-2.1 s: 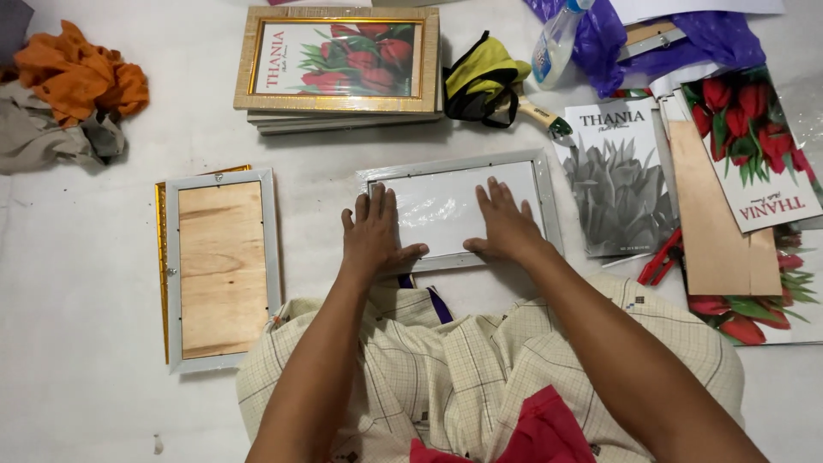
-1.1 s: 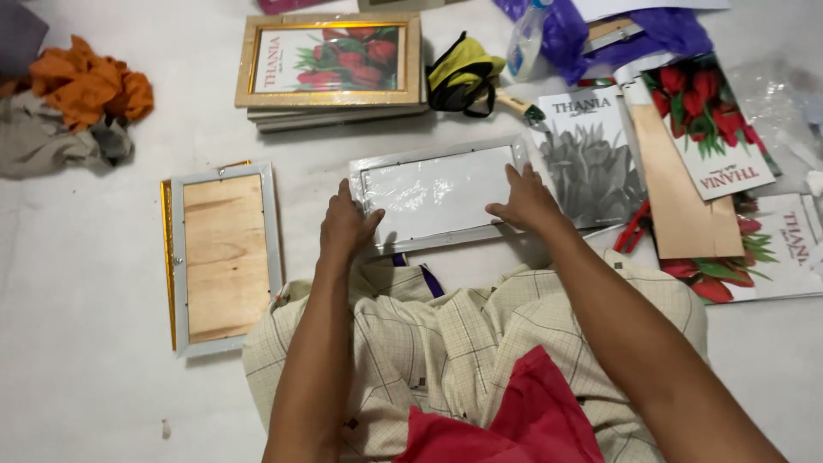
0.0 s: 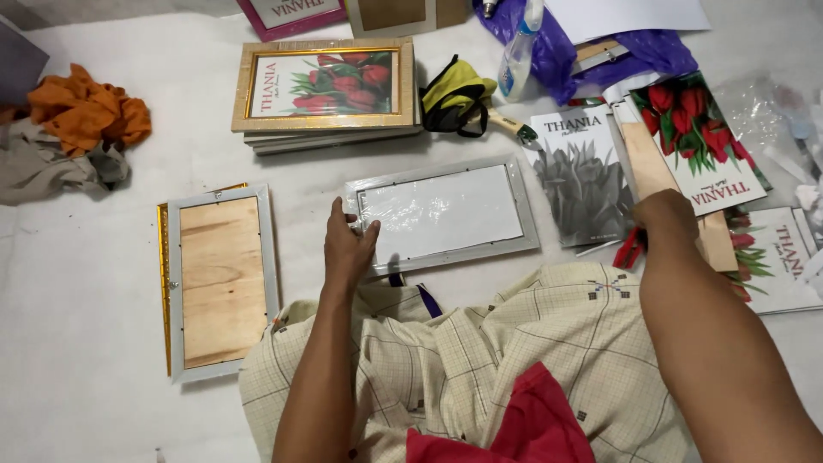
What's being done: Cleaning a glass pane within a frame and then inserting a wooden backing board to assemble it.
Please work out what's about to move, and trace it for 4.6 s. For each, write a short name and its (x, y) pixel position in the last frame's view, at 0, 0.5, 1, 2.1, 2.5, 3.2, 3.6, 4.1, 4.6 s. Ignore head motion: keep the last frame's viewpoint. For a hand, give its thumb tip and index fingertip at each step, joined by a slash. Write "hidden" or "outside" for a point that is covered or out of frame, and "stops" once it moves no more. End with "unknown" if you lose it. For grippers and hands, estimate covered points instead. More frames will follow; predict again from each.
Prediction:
wooden backing board: (675, 195) (695, 157) (570, 143) (477, 225) (476, 230) (447, 193) (402, 159) (396, 151) (397, 153)
left hand: (375, 224)/(338, 200) (379, 226)/(342, 199) (380, 224)/(343, 198) (409, 225)/(409, 238) (407, 221)/(412, 232) (370, 203)/(376, 212) (335, 186)/(343, 196) stops
right hand: (640, 221)/(655, 224) (680, 186)/(690, 183) (635, 143)/(626, 139) (476, 186)/(473, 181) (468, 182)/(468, 182) (531, 137)/(533, 138) (550, 132)/(559, 126) (537, 142)/(541, 138) (562, 122)/(570, 132)

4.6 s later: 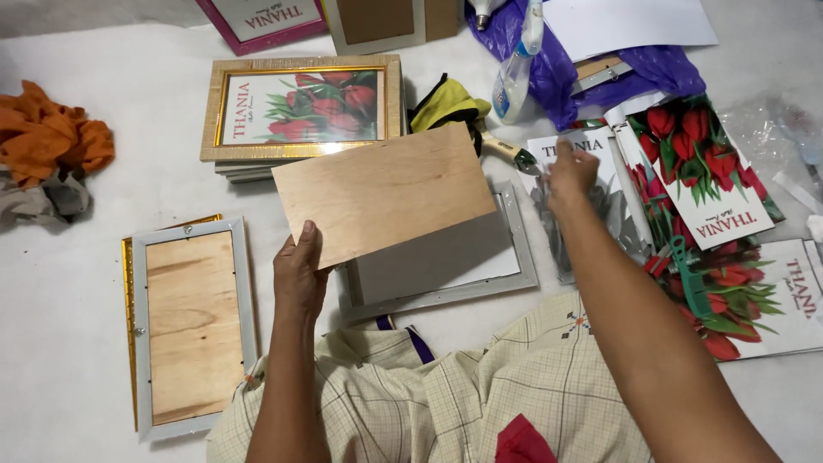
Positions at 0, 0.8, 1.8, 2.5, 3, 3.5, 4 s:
wooden backing board: (385, 194) (390, 245) (377, 245) (381, 239) stops
left hand: (309, 225)/(319, 230) (296, 250)/(298, 260) (304, 244)/(299, 257) (337, 261)/(290, 242) (342, 267)/(299, 255) (342, 264)/(303, 257) (346, 264)/(307, 257)
right hand: (565, 142)/(574, 152) (487, 238)/(494, 220) (482, 247)/(480, 222) (481, 259)/(480, 221) (478, 259)/(478, 221) (476, 259)/(478, 220) (464, 251)/(497, 211)

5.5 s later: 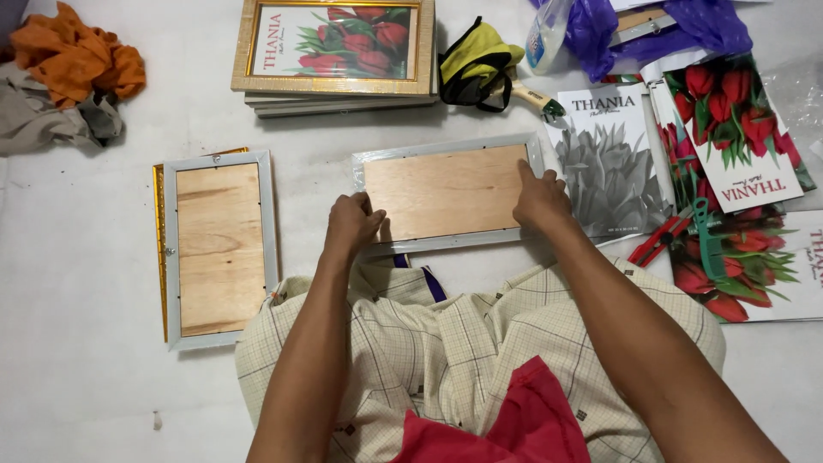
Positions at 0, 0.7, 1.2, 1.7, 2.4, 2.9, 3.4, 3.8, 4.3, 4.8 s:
left hand: (384, 215)/(370, 216) (381, 229)/(352, 205) (383, 230)/(361, 211) (384, 231)/(361, 210) (385, 230)/(363, 209) (385, 228)/(364, 208) (382, 222)/(366, 210) (380, 219)/(367, 211) (380, 223)/(368, 212) (396, 234)/(354, 201)
right hand: (520, 207)/(525, 164) (522, 208)/(527, 165) (527, 206)/(529, 160) (530, 207)/(532, 183) (522, 209)/(526, 179) (524, 209)/(537, 178) (533, 210)/(536, 183) (539, 210)/(530, 184) (547, 211)/(534, 184) (523, 204)/(549, 170)

